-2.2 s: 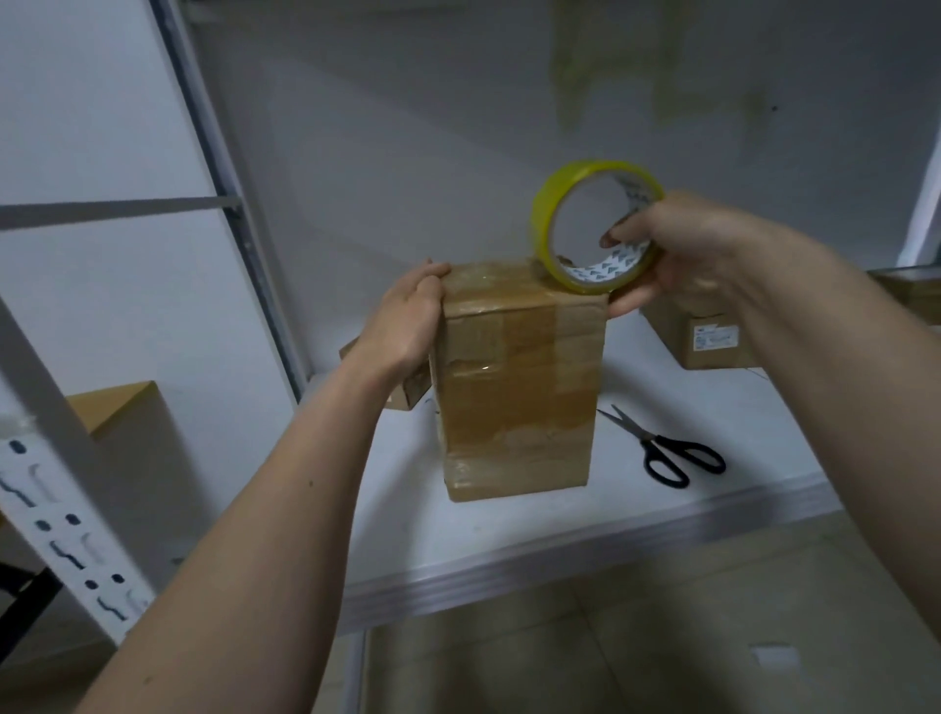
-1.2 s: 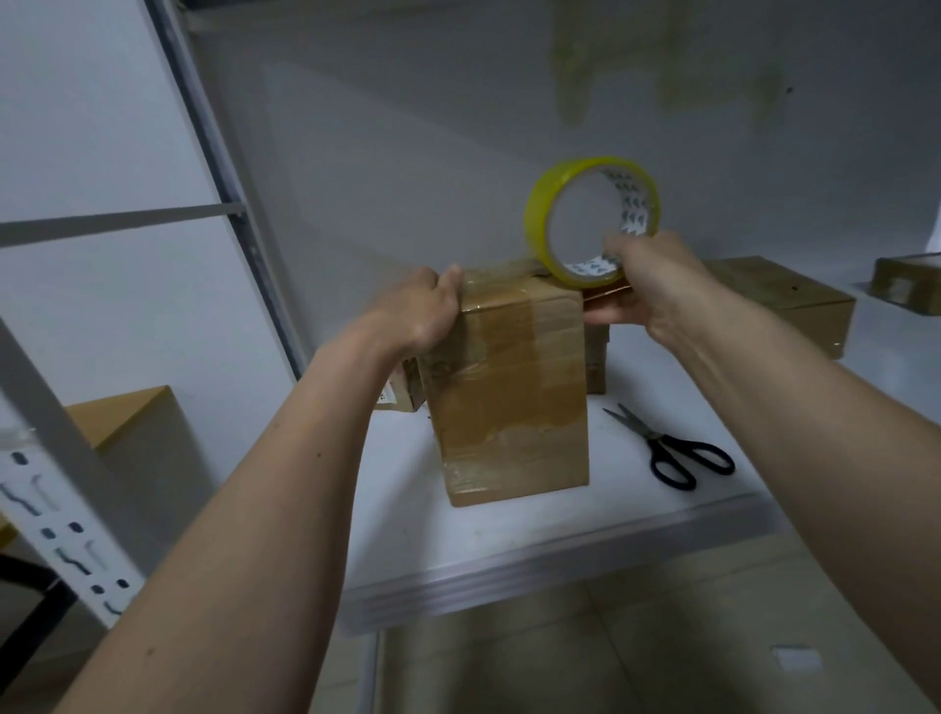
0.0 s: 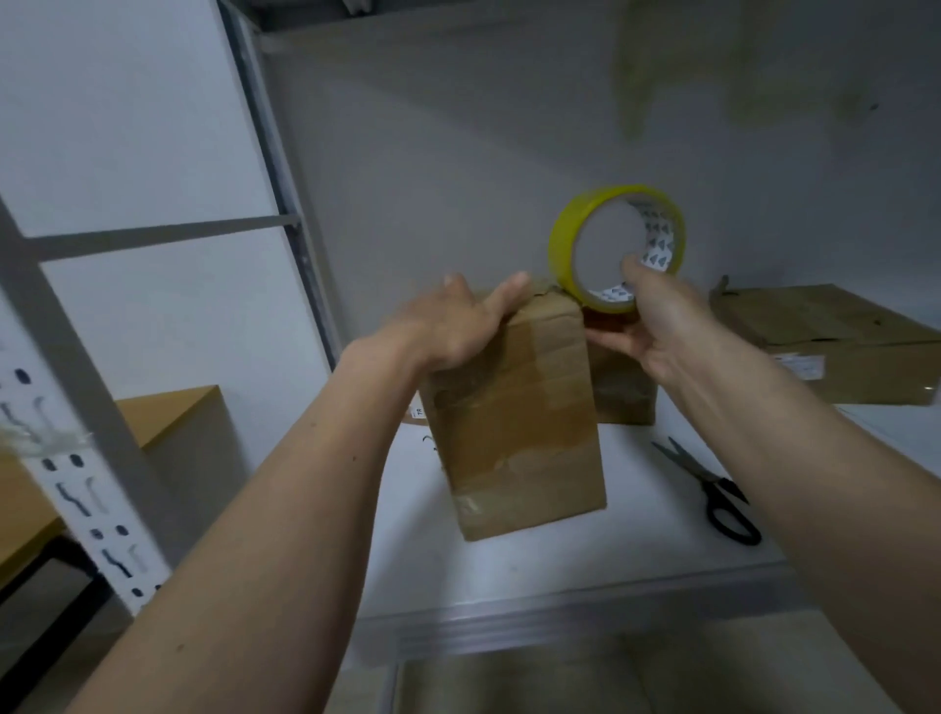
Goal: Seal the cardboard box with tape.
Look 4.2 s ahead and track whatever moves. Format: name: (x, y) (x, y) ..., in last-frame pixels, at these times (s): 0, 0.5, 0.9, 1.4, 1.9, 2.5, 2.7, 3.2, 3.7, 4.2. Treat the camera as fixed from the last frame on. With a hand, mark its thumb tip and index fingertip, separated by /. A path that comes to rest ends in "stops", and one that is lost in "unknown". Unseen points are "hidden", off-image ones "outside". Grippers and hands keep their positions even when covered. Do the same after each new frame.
taped brown cardboard box: (518, 415) (525, 413) (524, 413) (483, 408) (513, 384) (551, 466) (556, 466) stops
yellow tape roll: (617, 249) (652, 285) (648, 307) (580, 266) (496, 205) (430, 366) (469, 358) (552, 337) (606, 332) (643, 327)
left hand: (525, 269)/(467, 295) (523, 274)/(488, 261) (568, 369)/(512, 282) (494, 376)/(441, 284) (500, 363)/(403, 262) (486, 473)/(455, 369) (494, 468)/(448, 359) (495, 479)/(451, 341) (524, 464)/(490, 333) (523, 471)/(493, 330)
right hand: (618, 256)/(613, 264) (654, 290)/(642, 308) (619, 325)/(586, 359) (548, 306)/(525, 341) (508, 222)/(503, 267) (454, 364)/(475, 387) (491, 350)/(502, 371) (547, 351)/(580, 370) (608, 322)/(613, 338) (647, 315)/(646, 329)

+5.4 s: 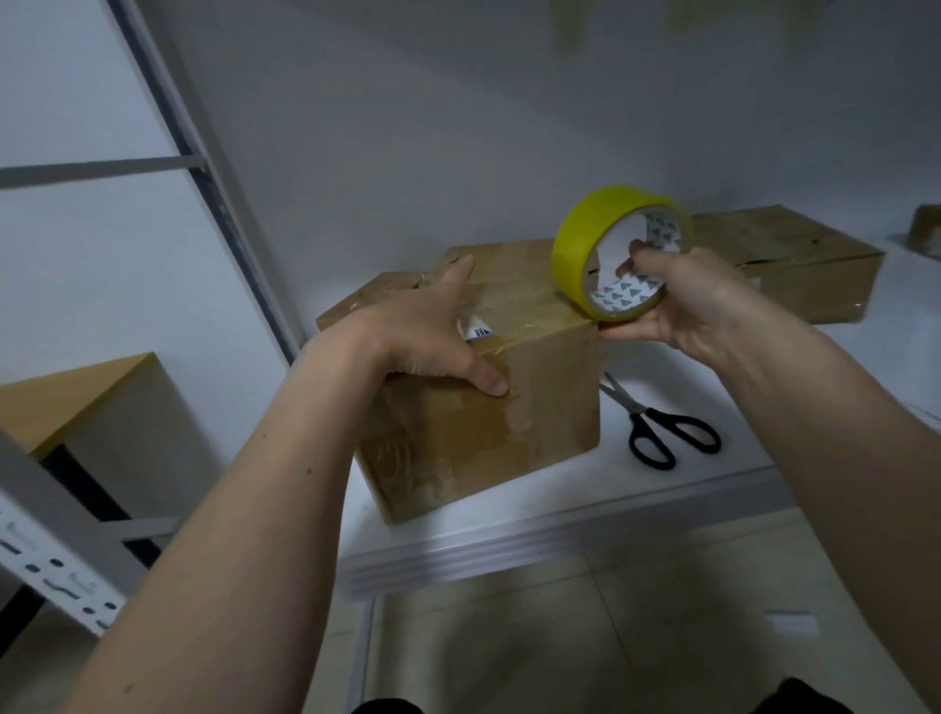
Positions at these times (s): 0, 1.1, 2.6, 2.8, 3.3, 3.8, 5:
taped brown cardboard box: (479, 400) (481, 402) (487, 467) (522, 464) (527, 464) stops
yellow tape roll: (622, 253) (637, 290) (527, 254) (519, 249) (504, 221) (521, 213) (506, 192)
black-handled scissors: (645, 417) (645, 417) (645, 417) (645, 417) (645, 417) (656, 418) (631, 316)
left hand: (503, 390)/(471, 253) (499, 388)/(475, 270) (520, 285)/(500, 284) (537, 285)/(516, 289) (536, 285)/(519, 271) (542, 268)/(535, 255) (539, 247)/(524, 238)
right hand: (619, 251)/(614, 260) (637, 282)/(640, 291) (520, 283)/(511, 287) (522, 287)/(516, 286) (590, 342)/(611, 347) (654, 413)/(669, 410) (631, 357)/(625, 343)

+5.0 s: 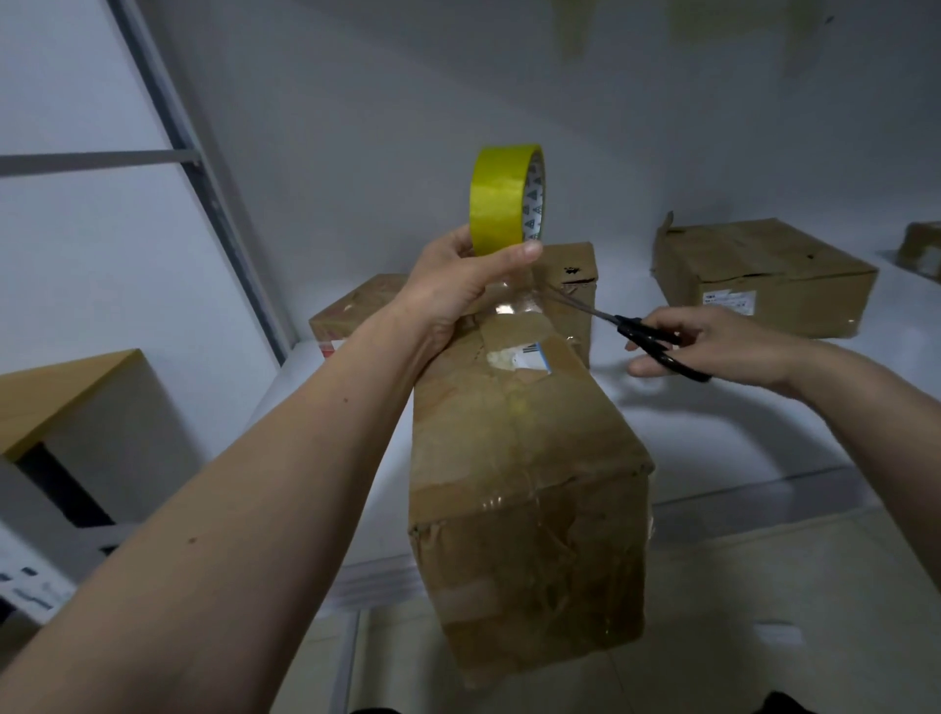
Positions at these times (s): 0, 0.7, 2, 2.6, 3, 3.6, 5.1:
taped brown cardboard box: (526, 478) (535, 484) (543, 484) (558, 478) (567, 472) (572, 468) (580, 456)
yellow tape roll: (507, 199) (502, 200) (501, 195) (502, 192) (501, 187) (469, 200) (456, 206)
black-handled scissors: (629, 327) (600, 308) (595, 300) (599, 300) (602, 298) (637, 321) (595, 269)
left hand: (539, 256)/(524, 246) (534, 266)/(523, 249) (539, 262)/(516, 240) (540, 259)/(518, 237) (534, 258)/(518, 235) (527, 262)/(509, 241) (504, 265)/(483, 239)
right hand: (630, 369)/(623, 354) (611, 350)/(621, 339) (605, 336)/(605, 328) (603, 346)/(637, 322) (608, 355)/(605, 321) (633, 363)/(654, 351) (624, 306)/(594, 307)

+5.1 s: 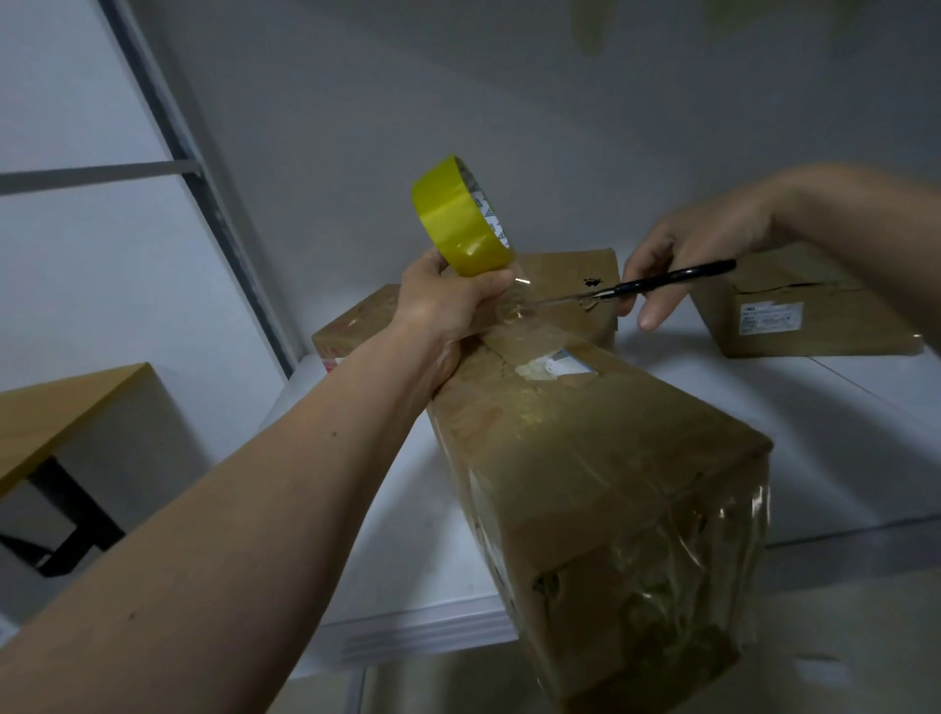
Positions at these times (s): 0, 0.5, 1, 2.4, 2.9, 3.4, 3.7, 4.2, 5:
taped brown cardboard box: (603, 501) (615, 508) (612, 506) (621, 490) (617, 482) (618, 484) (618, 483) (630, 487) (626, 484)
yellow tape roll: (462, 216) (476, 212) (473, 208) (442, 211) (433, 213) (433, 211) (430, 209) (448, 206) (440, 207)
black-handled scissors: (620, 290) (606, 293) (603, 305) hidden hidden hidden hidden hidden hidden
left hand: (515, 282)/(492, 253) (529, 276)/(504, 247) (525, 278)/(499, 247) (523, 266)/(498, 247) (521, 262)/(496, 249) (520, 262)/(498, 252) (521, 260)/(496, 249) (530, 259)/(510, 249) (522, 264)/(500, 251)
right hand: (656, 334)/(618, 328) (626, 332)/(601, 328) (623, 363)/(642, 328) unknown

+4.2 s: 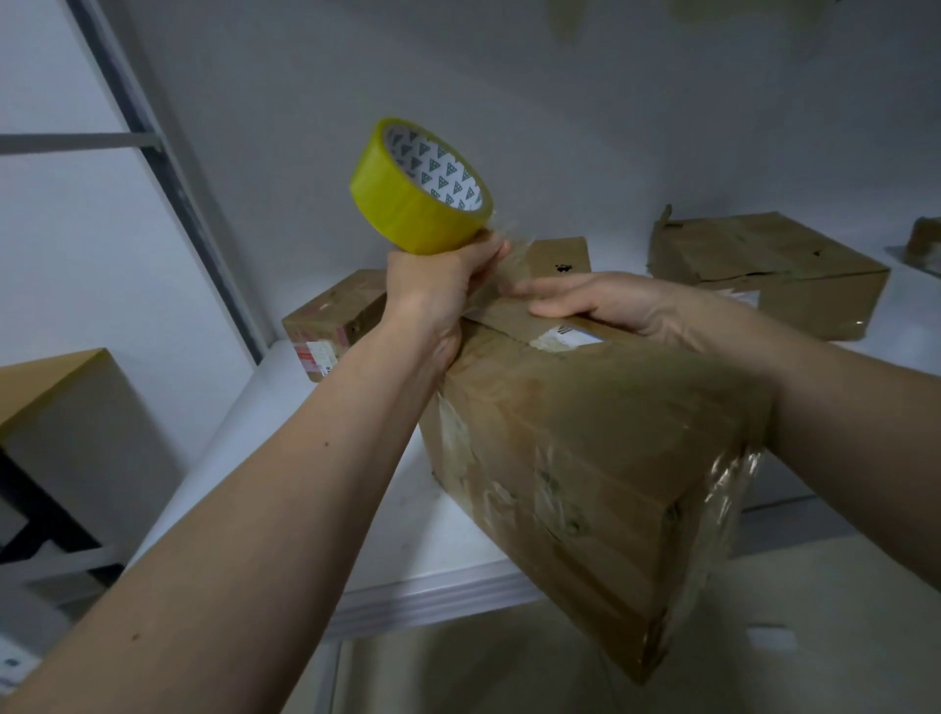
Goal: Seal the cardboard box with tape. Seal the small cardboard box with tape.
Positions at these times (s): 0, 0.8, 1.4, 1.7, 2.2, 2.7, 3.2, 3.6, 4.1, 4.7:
taped brown cardboard box: (595, 464) (592, 459) (498, 444) (291, 501) (317, 393) (260, 391) (260, 391) (260, 391) (260, 391) (235, 357)
yellow tape roll: (421, 185) (413, 187) (123, 293) outside outside (186, 473) (222, 489) (229, 487) (215, 492) (215, 492)
left hand: (502, 242)/(482, 231) (494, 247)/(473, 233) (261, 312)/(216, 314) (78, 290)/outside (138, 383)/(96, 374) (252, 533)/(230, 536) (260, 549)/(203, 539) (267, 544)/(230, 514) (232, 617)/(199, 479) (291, 276)/(214, 257)
right hand: (525, 314)/(493, 297) (517, 292)/(515, 334) (441, 397)/(431, 301) (185, 434)/(209, 368) (207, 351)/(267, 311) (236, 403)/(226, 402) (229, 518)/(234, 439) (229, 504)/(239, 440) (253, 463)/(222, 448) (290, 406)/(286, 277)

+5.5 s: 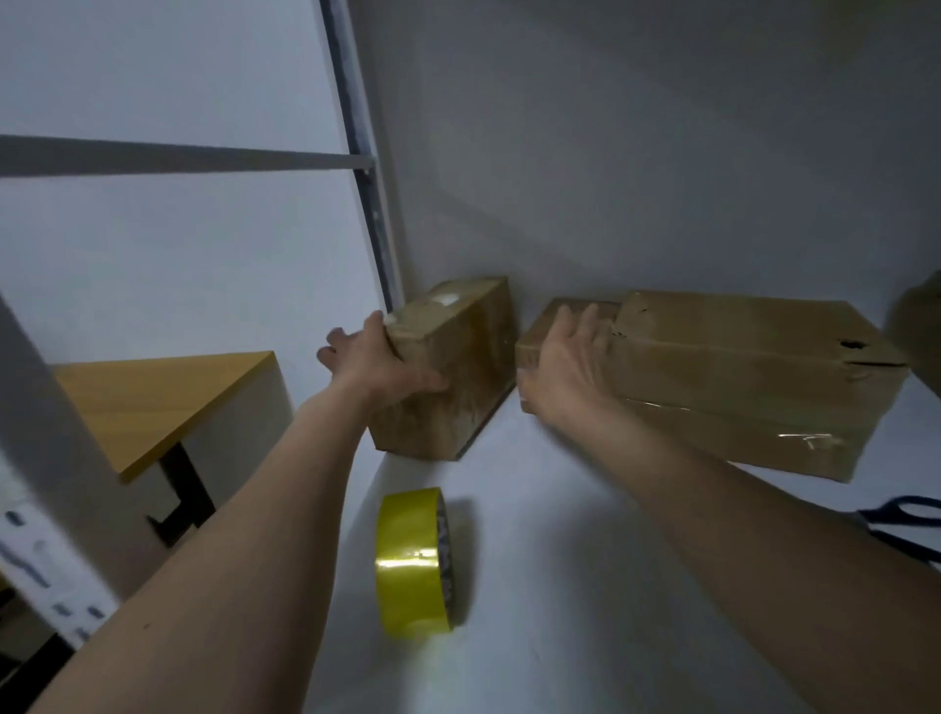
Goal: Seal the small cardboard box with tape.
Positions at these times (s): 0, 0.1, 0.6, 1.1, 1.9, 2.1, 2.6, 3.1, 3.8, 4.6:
taped brown cardboard box: (445, 368) (445, 365) (446, 361) (534, 365) (683, 562) hidden hidden hidden hidden hidden
small cardboard box with red and white labels: (559, 339) (564, 344) (584, 321) (580, 266) (733, 470) (778, 477) (873, 553) (819, 513) (767, 520) outside
left hand: (448, 376)/(382, 319) (442, 369)/(386, 314) (429, 373)/(397, 314) (474, 319)/(438, 318) (567, 307)/(565, 352) (614, 353)/(613, 357) (792, 467)/(737, 455) (718, 443)/(558, 419) (682, 467)/(541, 438) (799, 529)/(808, 612)
right hand: (520, 369)/(571, 307) (503, 360)/(573, 298) (536, 295)/(557, 273) (624, 223)/(637, 207) (672, 553)/(799, 359) outside outside (808, 589)/(776, 548) (775, 583)/(778, 596) (724, 573)/(722, 565)

